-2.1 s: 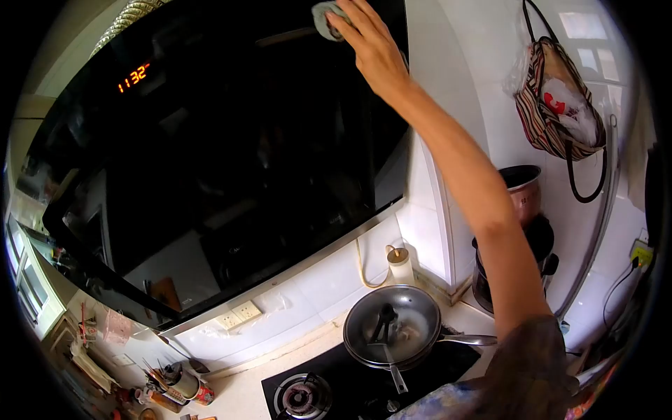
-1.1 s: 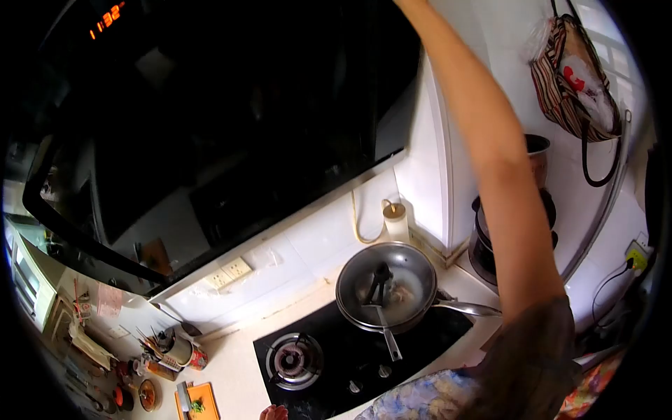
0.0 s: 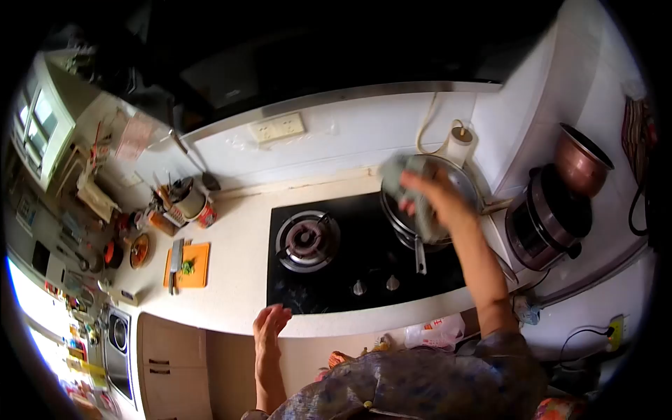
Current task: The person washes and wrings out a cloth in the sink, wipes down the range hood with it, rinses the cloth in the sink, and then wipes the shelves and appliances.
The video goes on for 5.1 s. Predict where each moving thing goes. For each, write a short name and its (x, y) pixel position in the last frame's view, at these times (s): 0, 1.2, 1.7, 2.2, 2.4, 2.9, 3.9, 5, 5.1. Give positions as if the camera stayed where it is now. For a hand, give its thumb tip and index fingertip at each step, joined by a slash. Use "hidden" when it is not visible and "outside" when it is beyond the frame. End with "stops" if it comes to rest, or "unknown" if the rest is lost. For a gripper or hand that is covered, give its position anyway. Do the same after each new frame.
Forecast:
grey-green cleaning cloth: (410, 187) (159, 378) (117, 350) (111, 334) (116, 336) (123, 336) (129, 335) (118, 332) (117, 333)
left hand: (277, 309)/(281, 307) (149, 388)/(147, 386) (108, 351)/(108, 351) (106, 339)/(111, 339) (105, 338)/(115, 338) (119, 338)/(123, 333) (126, 340)/(131, 336) (108, 332)/(115, 334) (108, 332)/(115, 330)
right hand: (405, 173)/(396, 173) (163, 359)/(164, 354) (126, 349)/(125, 349) (112, 329)/(110, 327) (121, 333)/(120, 328) (123, 337)/(122, 333) (125, 330)/(125, 329) (125, 332)/(126, 332) (120, 331)/(120, 331)

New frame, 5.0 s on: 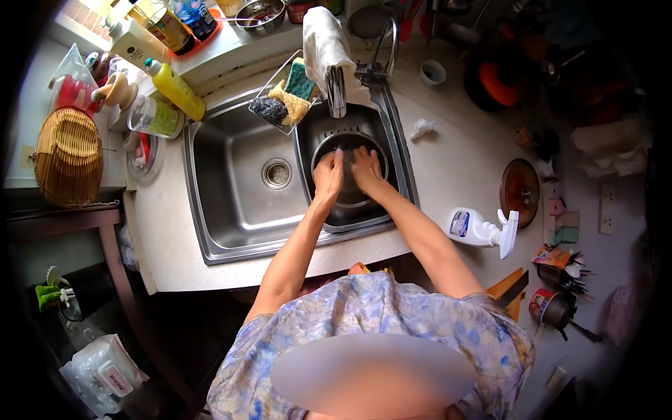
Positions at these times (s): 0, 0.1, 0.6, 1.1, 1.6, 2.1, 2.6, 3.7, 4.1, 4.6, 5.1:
grey-green cleaning cloth: (348, 160) (347, 165) (345, 171) (344, 162) (332, 163) (319, 164) (306, 165) (242, 240) (219, 269) (205, 400) hidden
stainless steel bowl: (349, 168) (349, 168) (349, 168) (349, 168) (349, 168) (349, 168) (348, 173) (341, 191) (341, 191) (341, 191) hidden
left hand: (339, 151)/(340, 155) (337, 146)/(349, 153) (336, 153)/(352, 157) (358, 188)/(358, 180) (351, 180)/(344, 176) (340, 167)/(338, 166) (328, 178)/(312, 161) (161, 275)/(160, 231) (221, 282)/(217, 261) outside unknown
right hand: (357, 173)/(356, 168) (357, 171)/(354, 166) (360, 175)/(354, 167) (351, 179)/(331, 160) (350, 176)/(353, 171) (346, 174)/(344, 174) (352, 176)/(349, 160) (232, 228)/(227, 209) (211, 265)/(207, 261) (189, 410)/(173, 385) unknown

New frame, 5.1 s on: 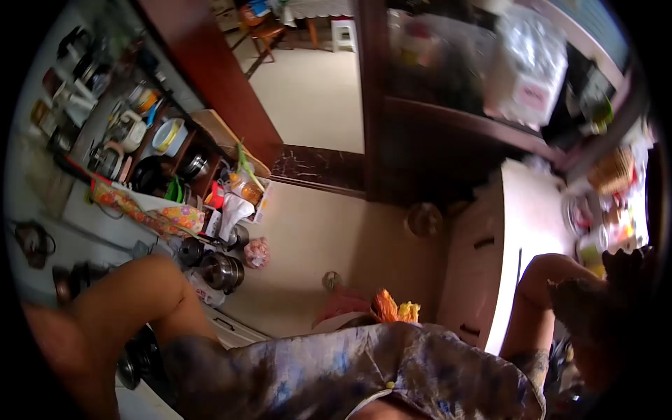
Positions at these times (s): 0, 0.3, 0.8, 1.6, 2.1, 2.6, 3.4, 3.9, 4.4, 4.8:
grey-green cleaning cloth: (598, 299) (333, 89) (182, 42) (189, 30) (188, 138) (161, 170) (156, 177) (162, 165) (169, 171) (181, 180)
blue face mask: (152, 111) (152, 111) (152, 111) (152, 111) (152, 111) (152, 111) (146, 111) (153, 99) (178, 115) (271, 144)

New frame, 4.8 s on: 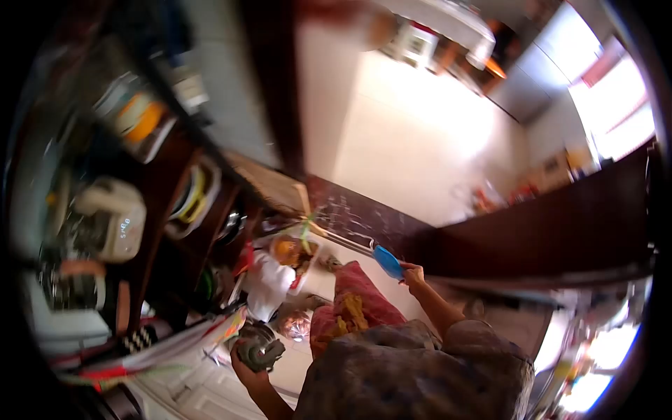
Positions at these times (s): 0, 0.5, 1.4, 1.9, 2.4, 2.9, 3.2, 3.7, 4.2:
grey-green cleaning cloth: (259, 346) (306, 342) (438, 335) (463, 325) (392, 340) (258, 307) (163, 207) (140, 179) (124, 161)
blue face mask: (387, 261) (444, 320) (495, 328) (518, 319) hidden hidden hidden hidden hidden
left hand: (235, 346)/(240, 341) (285, 326)/(291, 322) (439, 314)/(440, 317) (459, 319)/(462, 312) (401, 342)/(382, 325) (249, 352)/(243, 323) (228, 368)/(227, 358) (267, 378)/(266, 370) (267, 366)/(267, 358)
right hand: (405, 271)/(399, 264) (447, 331)/(446, 326) (492, 336)/(495, 336) (475, 323)/(471, 316) (412, 330)/(407, 329) (263, 288)/(252, 279) (170, 213)/(155, 184) (151, 187)/(138, 187) (124, 171)/(118, 161)

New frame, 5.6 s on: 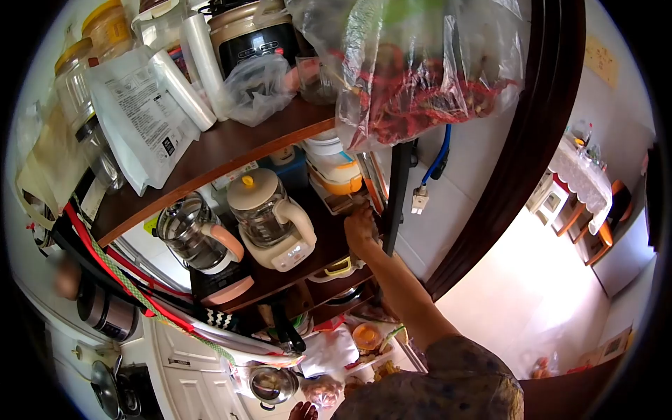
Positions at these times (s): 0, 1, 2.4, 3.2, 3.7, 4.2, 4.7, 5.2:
grey-green cleaning cloth: (359, 203) (327, 244) (259, 277) (328, 230) (301, 205) (327, 237) (332, 239) (281, 253)
cream electric kettle with yellow knob: (269, 220) (269, 220) (269, 220) (271, 221) (272, 222) (279, 220) (284, 206) (279, 202)
left hand: (299, 411)/(302, 403) (307, 393)/(311, 387) (294, 407)/(299, 401) (272, 272)/(256, 267) (271, 263)/(253, 255) (273, 254)/(257, 248) (287, 237)/(269, 237) (270, 266)/(272, 256)
right hand: (355, 224)/(358, 211) (337, 248)/(324, 239) (262, 298)/(254, 286) (327, 227)/(320, 212) (296, 212)/(289, 207) (323, 220)/(305, 206) (344, 234)/(332, 219) (297, 270)/(279, 256)

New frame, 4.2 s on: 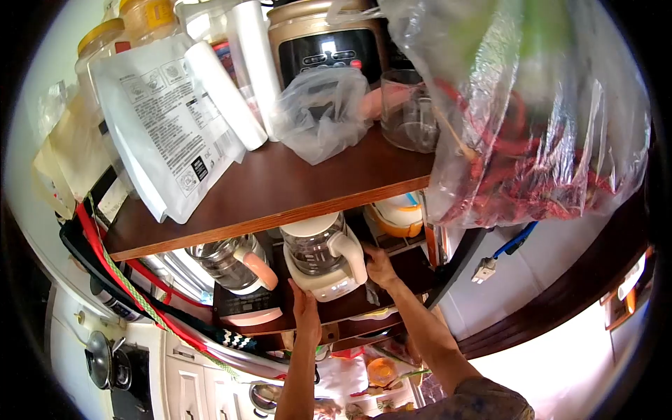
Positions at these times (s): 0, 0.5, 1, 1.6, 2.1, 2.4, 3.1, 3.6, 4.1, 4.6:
grey-green cleaning cloth: (372, 281) (378, 288) (318, 292) (303, 289) (289, 286) (301, 294) (409, 309) (297, 361) (314, 319) (251, 308)
cream electric kettle with yellow knob: (323, 257) (332, 245) (328, 240) stops
left hand: (310, 292)/(293, 280) (329, 279)/(309, 271) (304, 307)/(308, 295) (264, 416)/(277, 414) (261, 414)/(268, 411) (267, 416)/(263, 409) (295, 381)/(292, 373) (279, 362)/(296, 346) (264, 418)/(272, 413) outside
right hand: (371, 262)/(355, 244) (392, 285)/(382, 266) (332, 312)/(316, 296) (292, 287)/(282, 276) (300, 318)/(292, 299) (289, 281)/(282, 265) (390, 314)/(387, 297) (302, 366)/(300, 345) (303, 330)/(300, 312) (264, 320)/(252, 305)

